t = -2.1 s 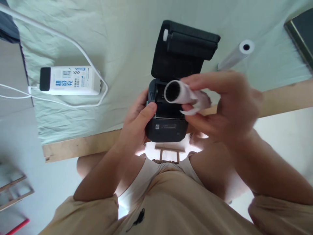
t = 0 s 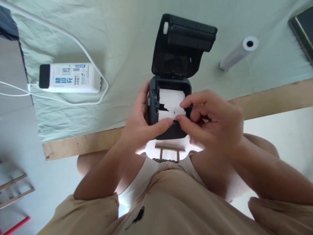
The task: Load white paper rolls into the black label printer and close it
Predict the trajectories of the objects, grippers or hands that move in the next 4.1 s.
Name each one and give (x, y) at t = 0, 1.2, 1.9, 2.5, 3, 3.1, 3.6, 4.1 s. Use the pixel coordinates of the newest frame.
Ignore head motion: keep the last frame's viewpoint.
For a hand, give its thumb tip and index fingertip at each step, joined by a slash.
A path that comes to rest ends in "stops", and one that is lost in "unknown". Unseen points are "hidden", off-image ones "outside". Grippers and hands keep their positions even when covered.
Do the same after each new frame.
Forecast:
white paper roll with wide black core: (171, 102) (174, 121) (171, 119) (165, 117) (169, 105) (171, 97) (169, 99) (247, 66)
left hand: (172, 119)/(156, 80) (173, 120)/(157, 83) (168, 102)/(162, 87) (136, 86)/(156, 91) (140, 87)/(151, 93) (141, 87)/(151, 93) (155, 94)/(161, 102) (154, 94)/(161, 94)
right hand: (179, 114)/(183, 112) (199, 90)/(198, 65) (175, 107)/(176, 77) (179, 107)/(177, 81) (194, 92)/(197, 83) (211, 71)/(212, 70) (173, 102)/(168, 94) (213, 73)/(215, 66)

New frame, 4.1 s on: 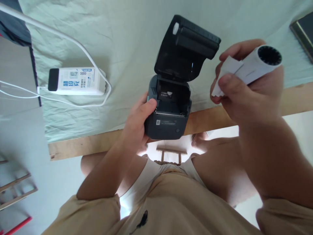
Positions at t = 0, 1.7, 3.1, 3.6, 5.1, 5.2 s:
white paper roll with wide black core: (248, 70) (210, 72) stops
white paper roll with narrow core: hidden (218, 92) (173, 112) (170, 125) (170, 106) (171, 107)
left hand: (157, 97)/(164, 96) (156, 96)/(161, 100) (173, 120)/(161, 86) (172, 109)/(164, 94) (146, 90)/(154, 100) (146, 90)/(156, 100)
right hand: (215, 77)/(217, 70) (193, 90)/(200, 80) (218, 89)/(238, 53) (175, 110)/(204, 118) (193, 82)/(205, 90) (182, 93)/(185, 95)

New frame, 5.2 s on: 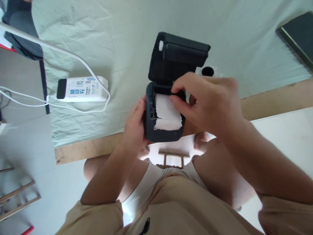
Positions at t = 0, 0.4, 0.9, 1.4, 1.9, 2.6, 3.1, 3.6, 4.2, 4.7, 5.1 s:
white paper roll with wide black core: (206, 74) (206, 74) (206, 74) (203, 77) (227, 68) (170, 106) (169, 109) (172, 125) (166, 125) stops
white paper roll with narrow core: (168, 109) (173, 108) (207, 80) (237, 57) stops
left hand: (145, 95)/(154, 103) (150, 98)/(158, 104) (149, 97)/(160, 104) (151, 92)/(163, 102) (153, 95)/(162, 101) (157, 99)/(161, 102) (174, 119)/(157, 89) (171, 114)/(159, 92) (163, 107)/(161, 97) (153, 96)/(161, 102) (144, 94)/(154, 98)
right hand: (177, 96)/(180, 98) (173, 112)/(171, 98) unknown

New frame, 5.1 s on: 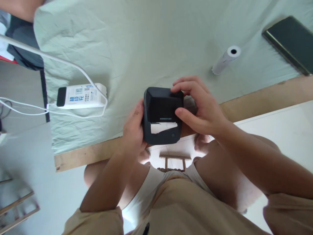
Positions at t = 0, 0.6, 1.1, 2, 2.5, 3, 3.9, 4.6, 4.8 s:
white paper roll with wide black core: (163, 127) (161, 124) (165, 106) (170, 108) (204, 81) (195, 82) (190, 85) stops
white paper roll with narrow core: (225, 61) (225, 61) (225, 61) (225, 61) (225, 61) (225, 61) (219, 67) (197, 91) (170, 102)
left hand: (140, 98)/(151, 102) (141, 98)/(150, 103) (142, 95)/(151, 100) (152, 101)/(156, 103) (150, 100)/(155, 101) (149, 100)/(156, 100) (148, 101)/(156, 102) (159, 105)/(157, 103) (158, 105)/(158, 103)
right hand: (173, 111)/(169, 95) (173, 117)/(174, 96) (192, 79)/(198, 80) (180, 112)/(172, 99) (187, 85)/(197, 81) (184, 87)/(187, 75) (213, 75)/(213, 51) (222, 69)/(224, 75) (178, 106)/(168, 104)

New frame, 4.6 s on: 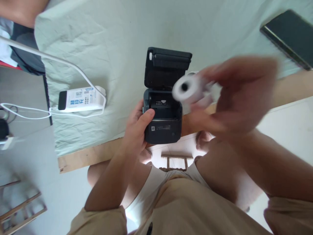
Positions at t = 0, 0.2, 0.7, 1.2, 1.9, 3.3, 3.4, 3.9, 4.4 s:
white paper roll with narrow core: (193, 89) (168, 101) (163, 113) (164, 114) (164, 124) (164, 110) (164, 110) (169, 113) hidden
left hand: (156, 105)/(155, 103) (155, 105)/(155, 103) (158, 109)/(157, 105) (166, 122)/(154, 102) (160, 109)/(155, 100) (140, 98)/(148, 102) (143, 97)/(153, 101) (150, 102)/(158, 104) (147, 102)/(156, 105)
right hand: (216, 67)/(218, 73) (175, 105)/(165, 104) (167, 118)/(167, 123) (193, 100)/(197, 76) (168, 110)/(197, 123) (191, 79)/(212, 98) (174, 91)/(180, 97) (173, 114)/(169, 99) unknown

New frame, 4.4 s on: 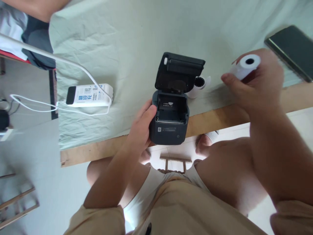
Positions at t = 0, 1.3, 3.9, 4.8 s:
white paper roll with wide black core: (197, 87) (199, 91) (201, 97) (199, 95)

